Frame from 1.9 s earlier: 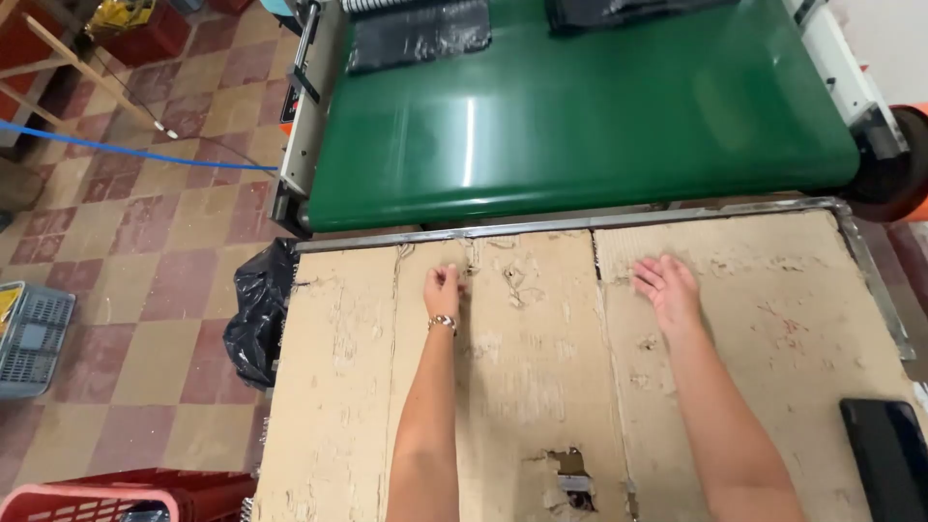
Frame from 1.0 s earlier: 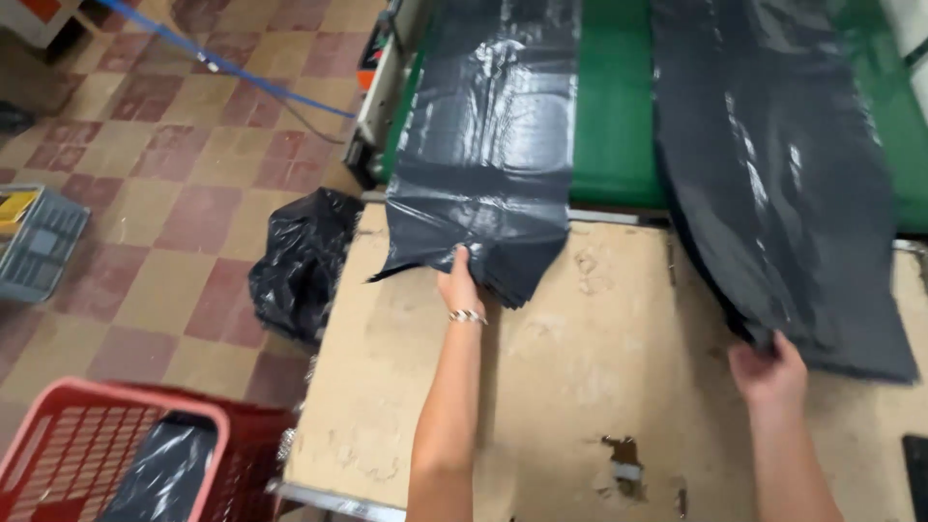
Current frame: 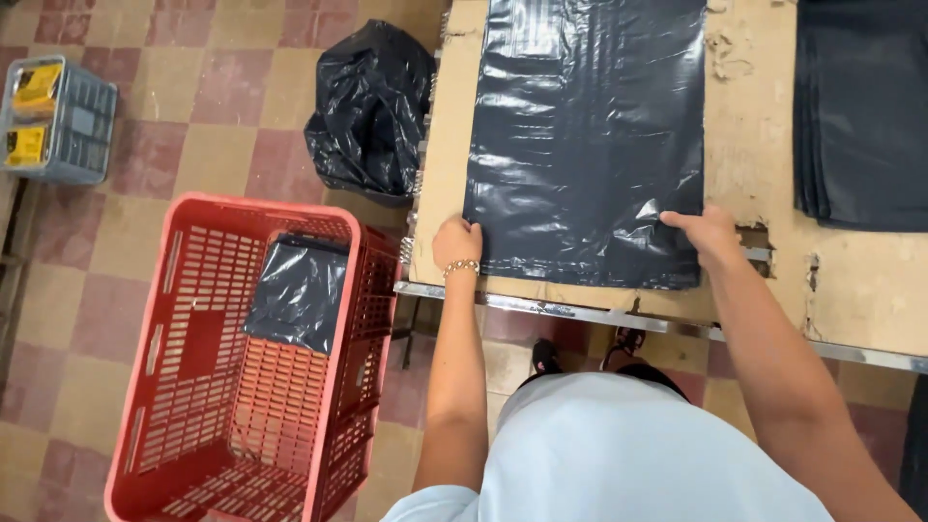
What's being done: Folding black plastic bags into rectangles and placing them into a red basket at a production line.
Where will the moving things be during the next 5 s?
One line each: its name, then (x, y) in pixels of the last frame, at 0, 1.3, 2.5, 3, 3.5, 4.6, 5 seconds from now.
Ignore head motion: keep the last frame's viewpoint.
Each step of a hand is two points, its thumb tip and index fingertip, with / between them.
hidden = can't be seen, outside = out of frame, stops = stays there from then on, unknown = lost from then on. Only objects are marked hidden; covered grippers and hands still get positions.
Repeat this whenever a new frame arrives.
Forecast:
stack of black plastic bags: (587, 123) (639, 98) (656, 68) (636, 63) (647, 66) (639, 124) (651, 186)
left hand: (476, 226)/(470, 232) (635, 365)/(594, 272) outside/(543, 0) (521, 99)/(505, 104) (584, 21)/(606, 59) (548, 203)/(540, 202) (604, 136)/(608, 178)
right hand: (660, 209)/(697, 207) (708, 240)/(702, 216) (757, 21)/(769, 31) outside outside (658, 214)/(652, 165) (652, 260)/(645, 254)

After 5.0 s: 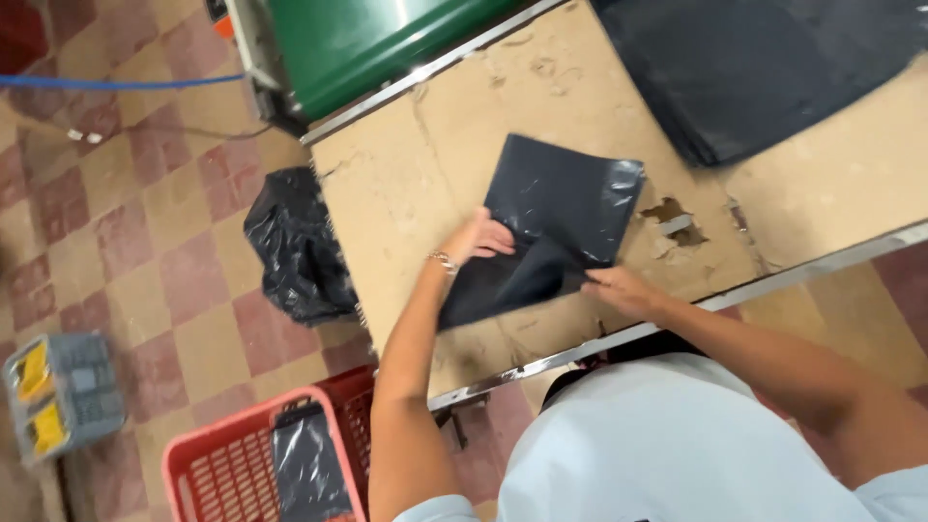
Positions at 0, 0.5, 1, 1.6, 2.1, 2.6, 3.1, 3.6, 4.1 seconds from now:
stack of black plastic bags: (551, 225) (530, 229) (485, 242) stops
stack of black plastic bags: (754, 65) (754, 65) outside outside outside (768, 63) (743, 62) (765, 59) (750, 53)
left hand: (485, 211)/(512, 238) (476, 218)/(462, 219) (700, 76)/(655, 117) (656, 125)/(665, 115) (817, 336)/(806, 312) (588, 101)/(575, 120) (614, 216)/(608, 228) (673, 219)/(607, 219) (778, 110)/(736, 73)
right hand: (591, 283)/(586, 278) (623, 249)/(605, 262) outside outside outside outside/(819, 27) (857, 114)/(859, 135) (883, 130)/(913, 106) outside

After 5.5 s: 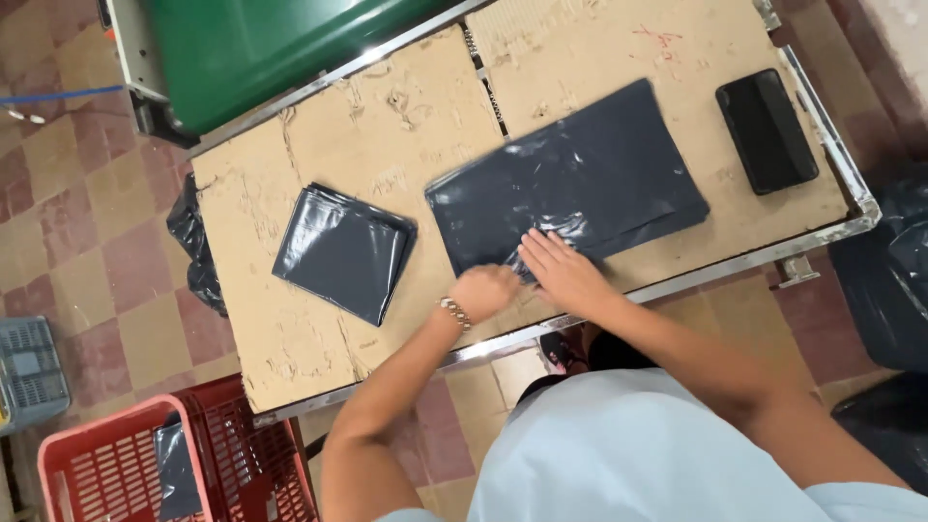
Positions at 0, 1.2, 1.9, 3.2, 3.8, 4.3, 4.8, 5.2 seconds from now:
stack of black plastic bags: (568, 186) (621, 192) (371, 242) (141, 458) (238, 432) (225, 439) (225, 437) (178, 482)
left hand: (515, 286)/(509, 287) (547, 170)/(530, 169) (275, 238)/(262, 237) outside (127, 474)/(140, 476) (116, 481)/(135, 487) (126, 469)/(141, 476) outside/(59, 521)
right hand: (540, 292)/(520, 248) (665, 228)/(691, 213) (377, 266)/(389, 247) (97, 501)/(77, 486) (187, 471)/(191, 448) outside/(197, 494) outside/(185, 518) outside

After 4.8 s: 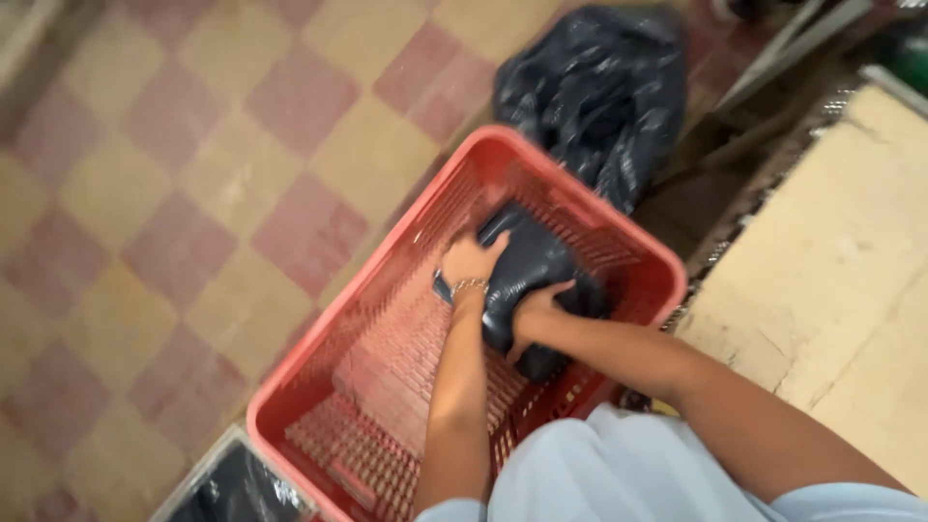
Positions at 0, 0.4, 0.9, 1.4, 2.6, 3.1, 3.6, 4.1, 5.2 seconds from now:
stack of black plastic bags: (534, 283) (553, 314) (573, 294) stops
left hand: (508, 234)/(477, 238) (557, 284)/(562, 279) outside outside outside outside outside (800, 346)/(772, 342) outside
right hand: (499, 377)/(523, 346) (625, 410)/(625, 392) outside outside outside outside outside outside outside

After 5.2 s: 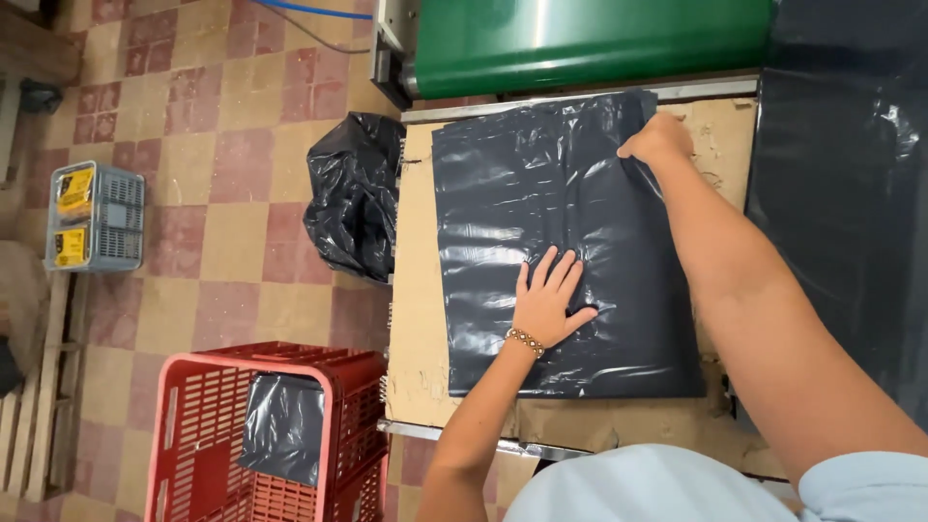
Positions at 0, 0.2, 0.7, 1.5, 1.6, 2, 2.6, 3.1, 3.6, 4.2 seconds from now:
stack of black plastic bags: (563, 249) (564, 249) (563, 323) (562, 330) (564, 336) (563, 372) (580, 346) (548, 342) stops
stack of black plastic bags: (848, 203) (848, 203) (848, 203) (848, 203) (848, 203) (848, 203) (848, 203) (821, 221) (796, 193) (819, 186)
left hand: (597, 312)/(580, 263) (561, 269)/(567, 259) (423, 244)/(444, 244) (509, 352)/(475, 303) (502, 405)/(474, 347) (546, 427)/(531, 415) (501, 325)/(489, 328) (920, 380)/(912, 316) outside outside
right hand: (621, 157)/(656, 132) (610, 149)/(636, 124) (662, 346)/(663, 340) (612, 299)/(635, 256) (612, 315)/(633, 271) (549, 475)/(538, 449) (640, 397)/(629, 391) outside outside outside

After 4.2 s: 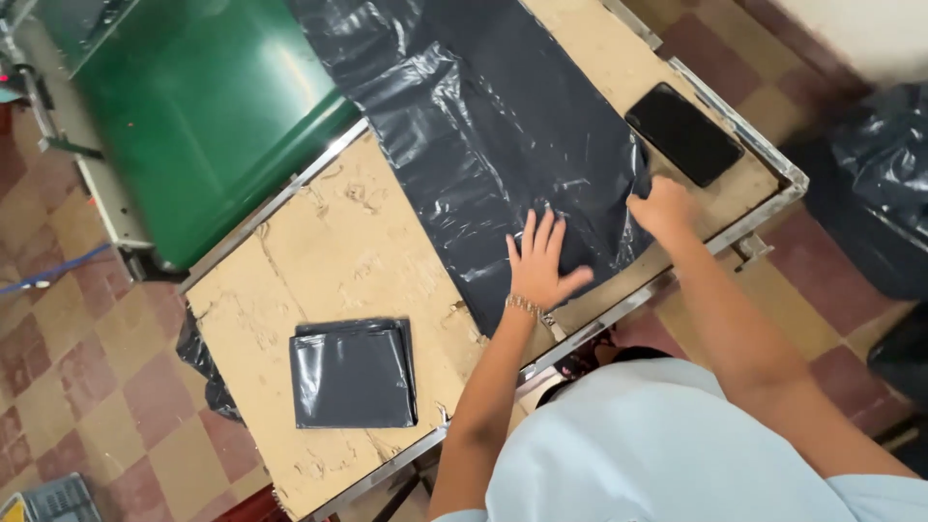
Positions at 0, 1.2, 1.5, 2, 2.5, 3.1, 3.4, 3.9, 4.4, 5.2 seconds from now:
stack of black plastic bags: (486, 138) (492, 176) (502, 186) (499, 174) (504, 190) (508, 189) (533, 231) (527, 225) (566, 236) (604, 208)
left hand: (595, 277)/(563, 222) (346, 208)/(370, 208) (419, 244)/(414, 250) (445, 307)/(438, 312) (510, 206)/(477, 175) (397, 189)/(438, 180) (362, 220)/(407, 215) (442, 284)/(420, 284) (539, 293)/(529, 297) (501, 210)/(487, 209)
right hand: (632, 197)/(646, 194) (504, 49)/(514, 44) (492, 49)/(509, 42) (610, 204)/(621, 180) (503, 95)/(535, 43) (472, 68)/(480, 53) (579, 165)/(568, 176) (632, 234)/(588, 212) (546, 333)/(535, 319) (604, 241)/(602, 246)

